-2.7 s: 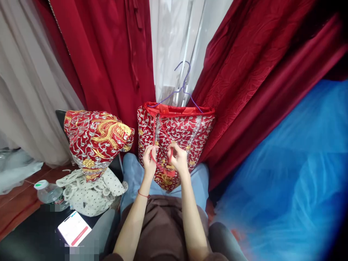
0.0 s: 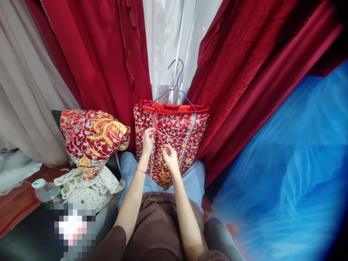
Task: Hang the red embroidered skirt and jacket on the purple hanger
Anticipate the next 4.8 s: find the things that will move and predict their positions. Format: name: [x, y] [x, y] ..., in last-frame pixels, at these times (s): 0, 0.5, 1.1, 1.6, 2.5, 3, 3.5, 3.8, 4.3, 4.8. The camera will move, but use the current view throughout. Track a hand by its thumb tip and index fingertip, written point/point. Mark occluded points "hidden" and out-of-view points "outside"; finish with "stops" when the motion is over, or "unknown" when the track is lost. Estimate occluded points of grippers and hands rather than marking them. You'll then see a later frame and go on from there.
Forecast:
right hand: [161, 148]/[161, 148] [164, 138]/[171, 128] [150, 136]/[149, 134] [146, 134]/[147, 140] [157, 137]/[155, 136] [198, 126]/[195, 125] [157, 122]/[157, 120] [153, 116]/[153, 117] [164, 104]/[162, 105] [164, 110]/[162, 112]

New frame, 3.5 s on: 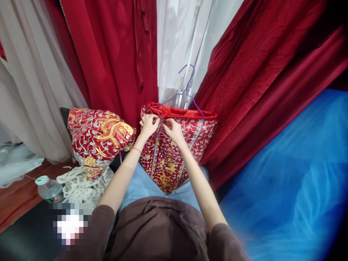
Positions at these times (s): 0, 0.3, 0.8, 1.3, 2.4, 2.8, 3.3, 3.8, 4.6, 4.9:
left hand: [158, 120]/[157, 118] [158, 118]/[158, 120] [151, 107]/[151, 108] [152, 115]/[151, 115] [159, 113]/[158, 108] [151, 111]/[151, 107] [153, 99]/[155, 96] [164, 126]/[161, 126] [154, 113]/[154, 115] [149, 110]/[147, 110]
right hand: [163, 126]/[163, 123] [160, 119]/[159, 121] [172, 108]/[169, 109] [171, 114]/[169, 116] [165, 119]/[165, 113] [172, 115]/[173, 114] [165, 124]/[166, 121] [161, 122]/[158, 121] [170, 114]/[168, 114] [174, 114]/[171, 111]

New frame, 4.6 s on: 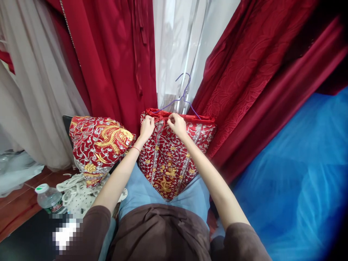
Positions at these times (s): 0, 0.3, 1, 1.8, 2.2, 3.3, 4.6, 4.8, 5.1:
left hand: [154, 118]/[154, 120] [149, 115]/[147, 115] [144, 115]/[146, 115] [154, 118]/[154, 117] [146, 122]/[148, 122] [154, 116]/[153, 120] [152, 120]/[153, 112] [151, 116]/[151, 112] [149, 110]/[147, 109]
right hand: [169, 119]/[167, 119] [173, 119]/[170, 116] [177, 119]/[175, 117] [160, 117]/[158, 115] [160, 119]/[158, 116] [160, 120]/[161, 122] [203, 126]/[202, 121] [207, 123]/[207, 122] [209, 117]/[210, 117]

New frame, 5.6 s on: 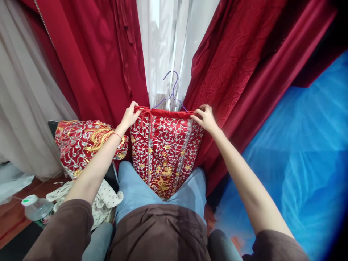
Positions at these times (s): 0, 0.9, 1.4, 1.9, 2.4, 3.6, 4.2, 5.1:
left hand: [141, 109]/[140, 109] [142, 110]/[140, 112] [139, 111]/[140, 116] [143, 113]/[141, 115] [144, 113]/[141, 116] [149, 116]/[140, 118] [151, 121]/[141, 118] [138, 126]/[141, 121]
right hand: [191, 115]/[192, 113] [186, 116]/[188, 115] [144, 127]/[146, 131] [148, 163]/[148, 167] [151, 146]/[152, 149] [147, 129]/[152, 119] [151, 139]/[154, 127] [157, 134]/[161, 133]

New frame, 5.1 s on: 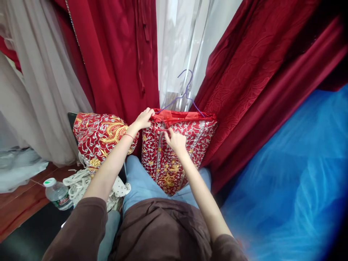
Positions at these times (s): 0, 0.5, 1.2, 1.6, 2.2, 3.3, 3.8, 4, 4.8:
left hand: [149, 123]/[153, 117] [153, 124]/[154, 118] [168, 124]/[161, 121] [170, 121]/[163, 121] [169, 117]/[165, 120] [169, 116]/[164, 120] [162, 131]/[161, 126] [163, 129]/[162, 126] [160, 126]/[154, 118]
right hand: [167, 131]/[171, 131] [188, 140]/[186, 142] [166, 124]/[168, 127] [166, 124]/[165, 126] [165, 124]/[164, 128] [165, 131]/[164, 134] [163, 128]/[164, 131] [164, 128]/[164, 129] [165, 124]/[164, 126]

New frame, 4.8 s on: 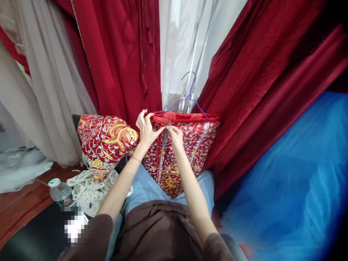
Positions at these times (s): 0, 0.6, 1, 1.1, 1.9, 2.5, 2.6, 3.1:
left hand: [162, 128]/[156, 120] [162, 129]/[162, 129] [163, 130]/[163, 131] [164, 131]/[164, 132] [163, 131]/[162, 127] [160, 121]/[158, 127] stops
right hand: [167, 126]/[166, 128] [164, 127]/[165, 129] [164, 128]/[170, 134] [164, 129]/[170, 135] [164, 128]/[165, 131] stops

